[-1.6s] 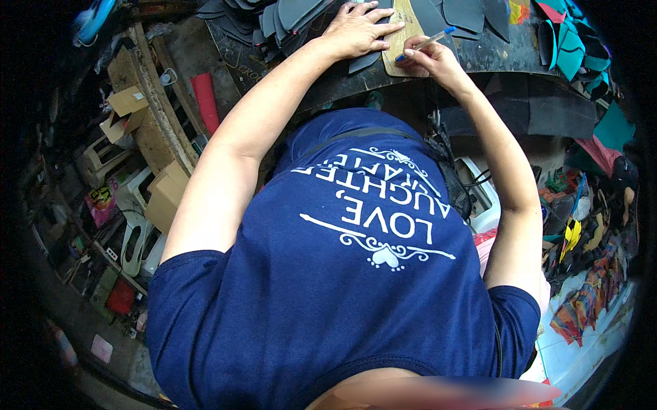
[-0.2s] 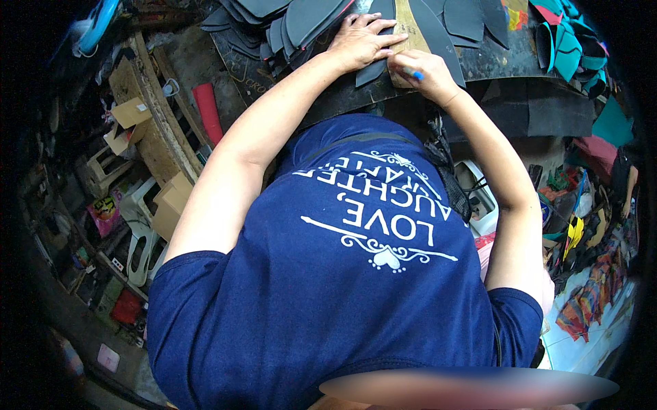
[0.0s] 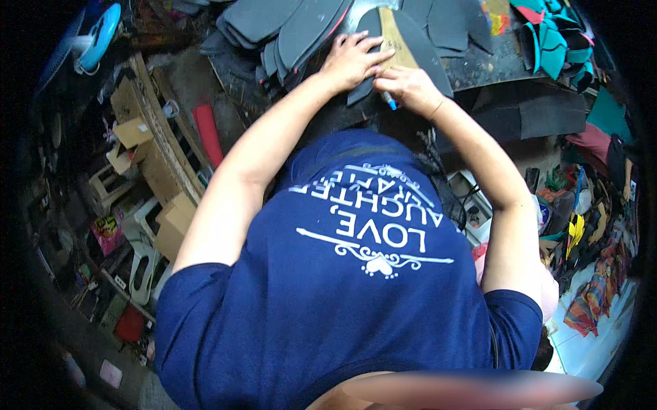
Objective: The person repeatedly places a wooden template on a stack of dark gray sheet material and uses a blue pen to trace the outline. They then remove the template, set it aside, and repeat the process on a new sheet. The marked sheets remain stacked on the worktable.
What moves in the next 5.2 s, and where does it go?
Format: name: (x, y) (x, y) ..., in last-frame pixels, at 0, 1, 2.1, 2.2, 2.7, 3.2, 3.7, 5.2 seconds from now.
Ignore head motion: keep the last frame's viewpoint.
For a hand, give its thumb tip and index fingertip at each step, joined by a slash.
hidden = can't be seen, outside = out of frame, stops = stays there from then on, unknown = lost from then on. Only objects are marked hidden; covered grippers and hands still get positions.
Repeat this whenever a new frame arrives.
wooden template: (395, 51) (458, 9) (435, 10) (446, 11) (499, 50) (393, 67) (384, 72) (383, 68)
blue pen: (387, 97) (495, 21) (469, 17) (483, 20) (533, 68) (420, 51) (395, 60) (400, 71)
dark gray sheet: (416, 49) outside (454, 28) stops
dark gray sheet: hidden outside outside outside (410, 58) (363, 66) (358, 75) (370, 54)
left hand: (378, 68)/(393, 54) (447, 44)/(458, 20) outside unknown
right hand: (386, 91)/(378, 86) (483, 26)/(498, 24) (453, 22)/(451, 15) (463, 22)/(461, 16) (512, 59)/(515, 53) (408, 68)/(412, 57) (398, 75)/(403, 56) (402, 88)/(396, 53)

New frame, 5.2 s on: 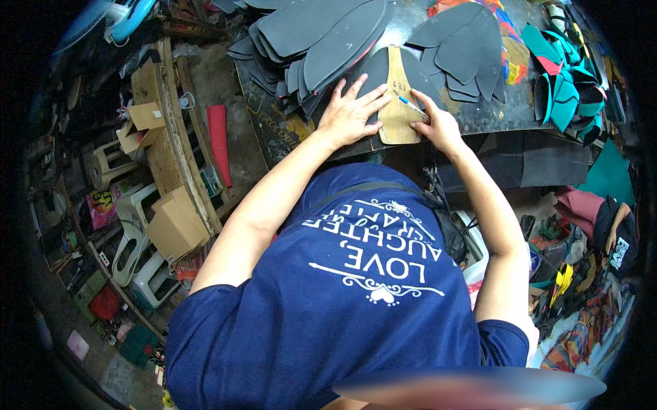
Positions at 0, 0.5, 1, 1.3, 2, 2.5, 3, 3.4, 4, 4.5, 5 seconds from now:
blue pen: (414, 108) (412, 105) (413, 103) (411, 104) (447, 107) (448, 97) (445, 105) (449, 111) (444, 114) (457, 104) (440, 124)
dark gray sheet: (388, 87) (383, 89) (381, 96) (384, 94) (413, 87) (413, 85) (414, 88) (415, 91) stops
left hand: (378, 124)/(390, 95) (378, 119)/(391, 94) (382, 127)/(390, 91) (381, 127)/(391, 92) (387, 136)/(402, 105) (387, 136)/(402, 104) unknown
right hand: (413, 124)/(414, 90) (411, 123)/(411, 91) (410, 121)/(411, 89) (409, 121)/(409, 89) (431, 110)/(431, 107) (430, 101)/(430, 98) (428, 108)/(429, 102) (428, 113)/(428, 110) (424, 117)/(426, 111) (436, 108)/(434, 103) (424, 128)/(423, 124)

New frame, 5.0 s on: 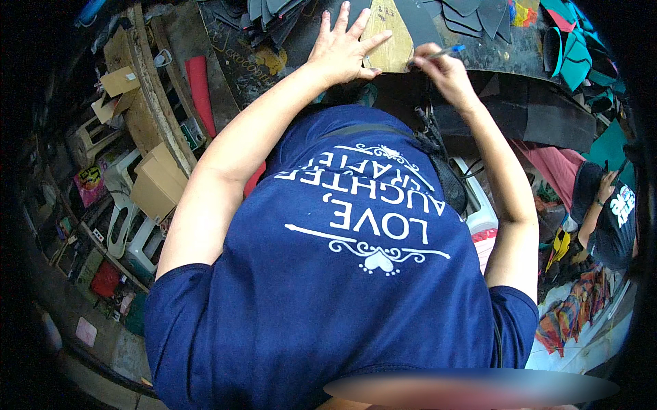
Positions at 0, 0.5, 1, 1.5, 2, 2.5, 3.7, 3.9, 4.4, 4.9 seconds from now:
wooden template: (389, 36) (390, 35) (388, 30) (388, 27) (390, 23) (390, 21) (390, 22) (389, 30) (376, 27) (376, 15)
blue pen: (436, 55) (431, 66) (405, 63) (406, 46) (401, 37) (399, 39) (395, 49) (446, 6) (453, 26) (521, 22)
dark gray sheet: (406, 23) (406, 22) (403, 20) (398, 16) (396, 13) (396, 12) (399, 10) (405, 8) outside outside
left hand: (374, 74)/(389, 31) (377, 76)/(390, 31) (374, 74)/(389, 30) (372, 65)/(382, 21) (374, 71)/(382, 17) (374, 71)/(383, 18) (372, 74)/(383, 20) (371, 76)/(381, 20) (366, 79)/(382, 42) (374, 76)/(399, 45)
right hand: (417, 58)/(416, 54) (413, 70)/(413, 65) (386, 70)/(381, 64) (385, 55)/(379, 51) (379, 46)/(375, 42) (376, 44)/(373, 36) (380, 48)/(372, 40) (427, 20)/(421, 24) (450, 38)/(459, 35) (501, 29)/(521, 23)

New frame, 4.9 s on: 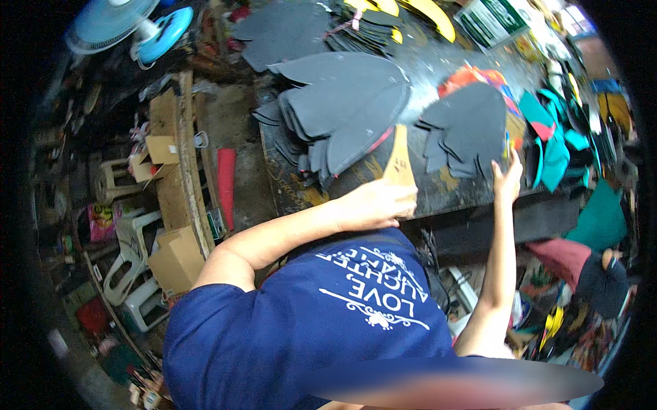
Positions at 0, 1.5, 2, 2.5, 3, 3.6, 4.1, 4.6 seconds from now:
wooden template: (399, 172) (418, 168) (409, 185) (408, 180) (438, 202) (464, 173) (406, 166) (399, 170)
blue pen: (508, 150) (434, 159) (427, 177) (426, 172) (454, 173) (488, 174) (420, 163) (415, 165)
dark gray sheet: (468, 123) (469, 151) stops
dark gray sheet: (285, 33) (417, 85) (400, 166) (372, 176) (415, 200) (407, 173) (389, 170) (385, 169)
left hand: (393, 223)/(414, 201) (376, 62)/(365, 34) (361, 156)/(356, 140) (329, 186)/(323, 174) (377, 190)/(374, 176) (385, 200)/(399, 174) (384, 182)/(381, 151) (384, 187)/(388, 155)
right hand: (491, 160)/(508, 150) (434, 178)/(445, 160) (416, 195)/(438, 168) (424, 195)/(436, 176) (441, 190)/(446, 178) (475, 191)/(477, 178) (418, 178)/(425, 174) (414, 183)/(422, 169)

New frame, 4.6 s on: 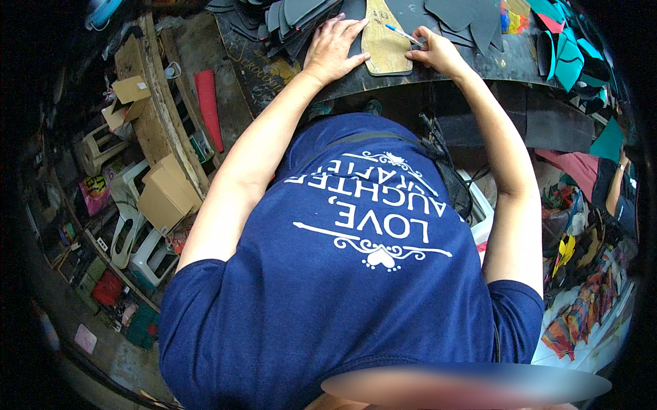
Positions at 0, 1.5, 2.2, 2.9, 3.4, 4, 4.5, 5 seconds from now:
blue pen: (404, 35) (402, 40) (403, 38) (418, 24) (415, 23) (403, 31) (405, 31) (416, 23)
dark gray sheet: (364, 29) (371, 19) (372, 18) (394, 21) (394, 21) (392, 26) (394, 22) (396, 21)
left hand: (369, 58)/(368, 19) (368, 62)/(375, 32) stops
right hand: (406, 54)/(414, 40) (411, 62)/(400, 24) (410, 61)/(398, 23) (419, 44)/(408, 33) (417, 43)/(409, 34) (409, 54)/(408, 35) (409, 56)/(407, 36) (416, 43)/(409, 39)

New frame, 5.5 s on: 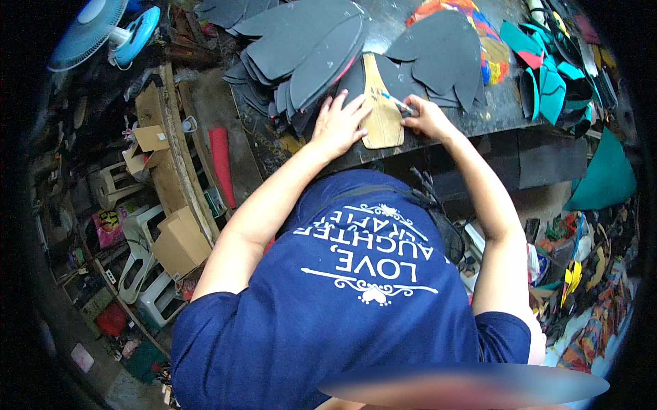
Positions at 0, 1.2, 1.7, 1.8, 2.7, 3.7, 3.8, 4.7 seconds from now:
blue pen: (397, 102) (415, 72) (386, 48) (382, 49) (422, 74) (409, 106) (426, 94) (429, 101)
dark gray sheet: (388, 87) (393, 93) (397, 98) (397, 99) (399, 93) stops
left hand: (364, 134)/(369, 106) (364, 130)/(375, 103) (364, 129)/(377, 97) (364, 129)/(377, 97) (364, 128)/(378, 94) (367, 126)/(387, 110) (368, 128)/(386, 110) (368, 134)/(396, 109)
right hand: (402, 123)/(404, 111) (405, 69)/(407, 81) (374, 52)/(375, 47) (372, 52)/(373, 47) (416, 73)/(411, 73) (407, 119)/(415, 122) (415, 108)/(419, 119) (409, 107)/(410, 104)

